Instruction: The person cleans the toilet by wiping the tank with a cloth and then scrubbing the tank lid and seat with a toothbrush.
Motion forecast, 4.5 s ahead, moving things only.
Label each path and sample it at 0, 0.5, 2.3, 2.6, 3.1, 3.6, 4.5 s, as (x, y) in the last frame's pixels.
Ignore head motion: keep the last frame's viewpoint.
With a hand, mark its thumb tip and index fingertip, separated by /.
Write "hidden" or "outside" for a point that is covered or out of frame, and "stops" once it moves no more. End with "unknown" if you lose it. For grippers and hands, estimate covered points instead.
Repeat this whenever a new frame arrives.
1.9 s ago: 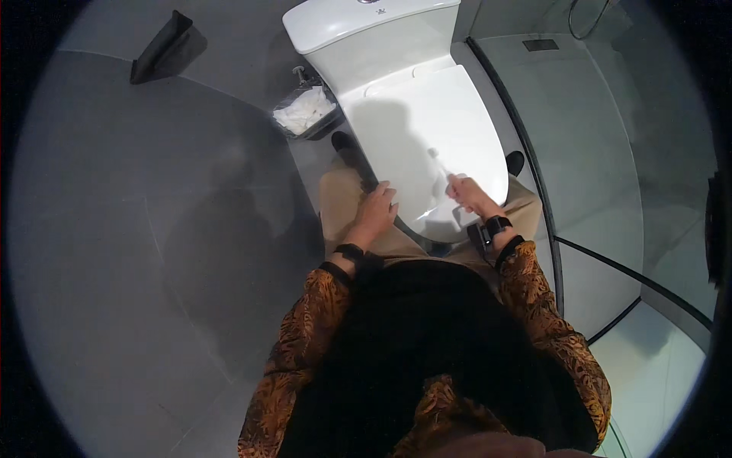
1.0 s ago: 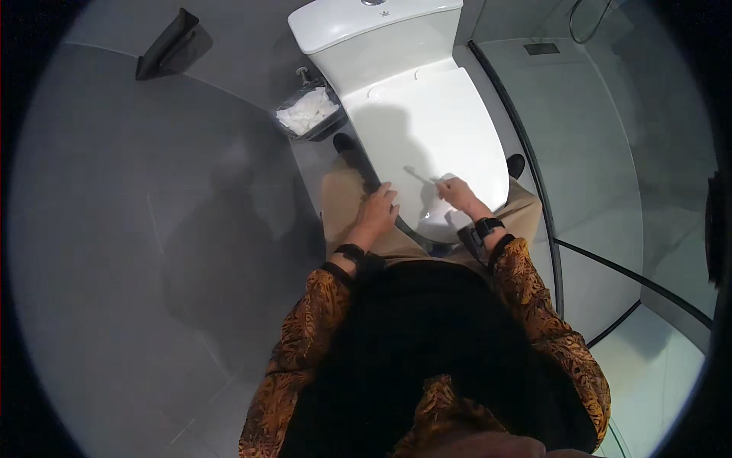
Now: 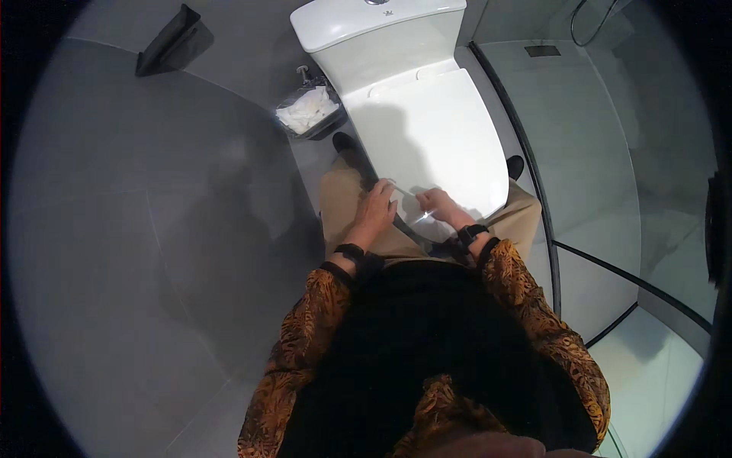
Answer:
white toothbrush: (405, 191) (422, 179) (427, 187) (436, 183) (423, 197) (418, 208) (444, 178)
right hand: (417, 191)/(425, 205) (433, 184)/(438, 198) (441, 189)/(447, 203) (447, 186)/(456, 202) (440, 194)/(449, 207) (436, 198)/(445, 208) (455, 183)/(465, 195)

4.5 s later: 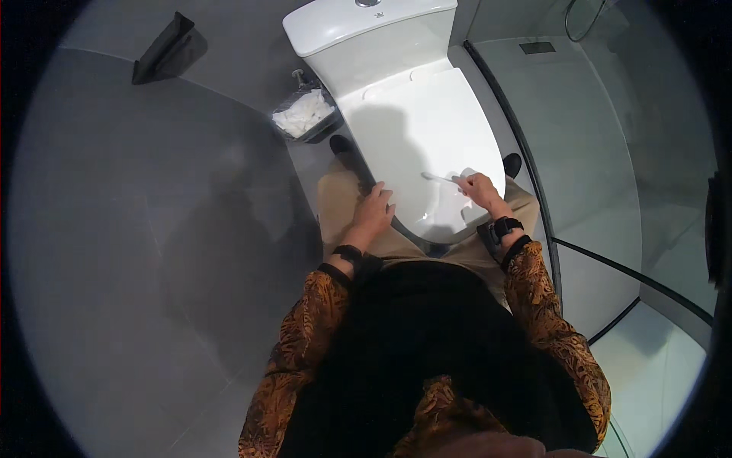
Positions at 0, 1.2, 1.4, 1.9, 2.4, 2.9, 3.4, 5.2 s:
white toothbrush: (443, 179) (435, 205) (442, 187) (439, 189) (431, 195) (424, 199) (439, 180) (428, 193)
right hand: (454, 183)/(464, 194) (450, 199)/(463, 210) (456, 188)/(468, 200) (455, 188)/(464, 199) (447, 192)/(456, 202) (441, 194)/(451, 203) (452, 182)/(460, 194) (445, 188)/(454, 199)

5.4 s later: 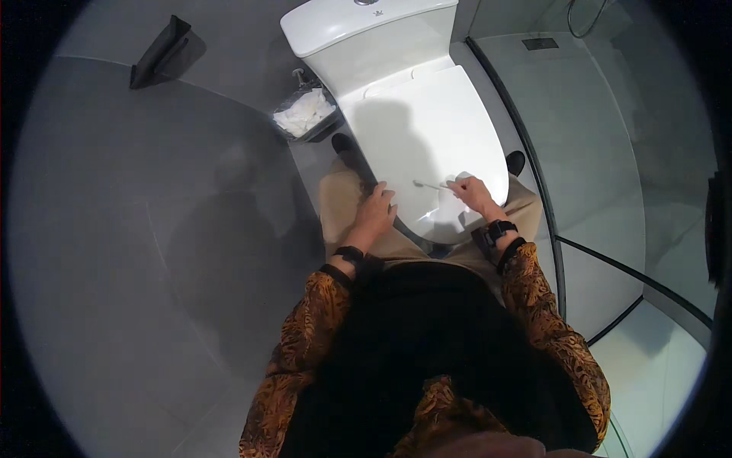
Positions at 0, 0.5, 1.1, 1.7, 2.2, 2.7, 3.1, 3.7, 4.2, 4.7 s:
white toothbrush: (435, 187) (430, 191) (433, 189) (437, 173) (427, 176) (444, 161) (472, 153) (467, 165) stops
right hand: (449, 184)/(459, 196) (446, 188)/(456, 197) (449, 186)/(459, 196) (453, 175)/(461, 185) (444, 173)/(451, 182) (459, 166)/(464, 172) (480, 161)/(487, 169) (477, 176)/(483, 184) (483, 175)/(489, 181) (479, 177)/(483, 186)

